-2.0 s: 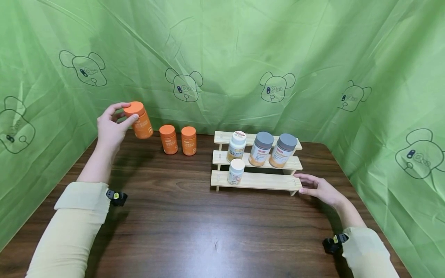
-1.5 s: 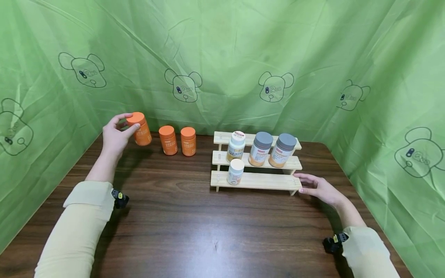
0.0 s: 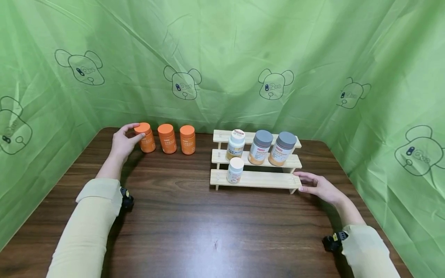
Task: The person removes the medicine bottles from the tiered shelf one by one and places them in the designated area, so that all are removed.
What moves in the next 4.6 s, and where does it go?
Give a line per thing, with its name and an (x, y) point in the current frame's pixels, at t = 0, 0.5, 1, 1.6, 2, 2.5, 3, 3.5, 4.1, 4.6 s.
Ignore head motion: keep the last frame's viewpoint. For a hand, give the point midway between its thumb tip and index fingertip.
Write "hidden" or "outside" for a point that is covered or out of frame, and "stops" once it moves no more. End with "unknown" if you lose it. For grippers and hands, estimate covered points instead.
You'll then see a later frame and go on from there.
left hand: (138, 128) (135, 128) (135, 128) (146, 126) (158, 127) (174, 127) (197, 129) (215, 131) (232, 132) (236, 133)

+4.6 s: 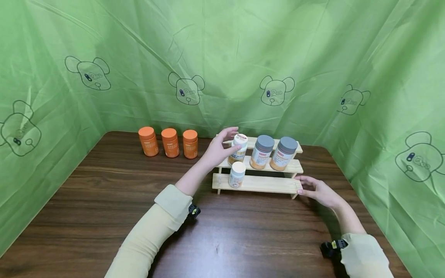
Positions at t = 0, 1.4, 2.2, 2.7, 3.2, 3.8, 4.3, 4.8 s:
white bottle with gold label: (238, 148) (232, 149) (222, 150) (214, 151) (202, 153) (192, 155) (191, 158) (191, 159)
left hand: (238, 137) (234, 139) (223, 139) (213, 140) (200, 142) (189, 146) (189, 150) (188, 151)

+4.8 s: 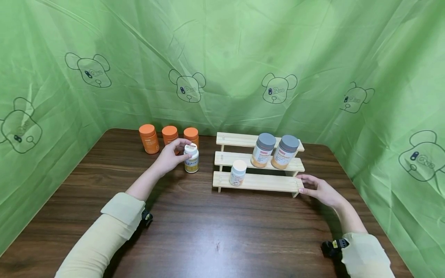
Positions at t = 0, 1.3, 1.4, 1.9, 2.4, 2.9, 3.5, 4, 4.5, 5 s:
left hand: (189, 150) (197, 144) (199, 142) (210, 137) (223, 133) (243, 135) (258, 137) (261, 138) (267, 140) (269, 141)

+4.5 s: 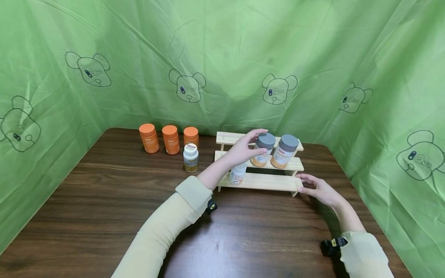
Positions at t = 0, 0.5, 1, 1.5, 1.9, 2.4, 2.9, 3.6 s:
gray-capped supplement bottle: (262, 150) (263, 150) (262, 150) (261, 145) (259, 143) (254, 140) (244, 138) (229, 134)
left hand: (267, 139) (268, 141) (267, 141) (266, 136) (264, 133) (259, 129) (248, 126) (229, 122)

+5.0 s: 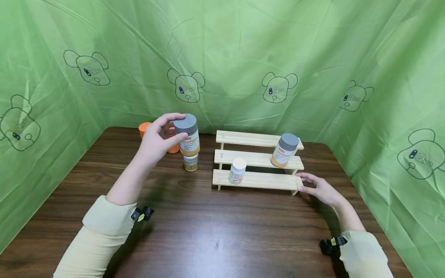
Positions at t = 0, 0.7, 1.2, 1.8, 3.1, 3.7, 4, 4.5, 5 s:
gray-capped supplement bottle: (188, 135) (172, 143) (168, 150) (167, 154) stops
left hand: (183, 125) (170, 135) (164, 141) (164, 146) (164, 148) (164, 140) (166, 138) (175, 134) (187, 129)

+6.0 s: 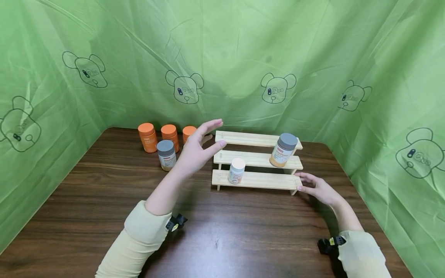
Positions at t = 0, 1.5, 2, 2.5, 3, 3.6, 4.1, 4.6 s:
left hand: (222, 130) (270, 132) (277, 131) (285, 136) (289, 138) stops

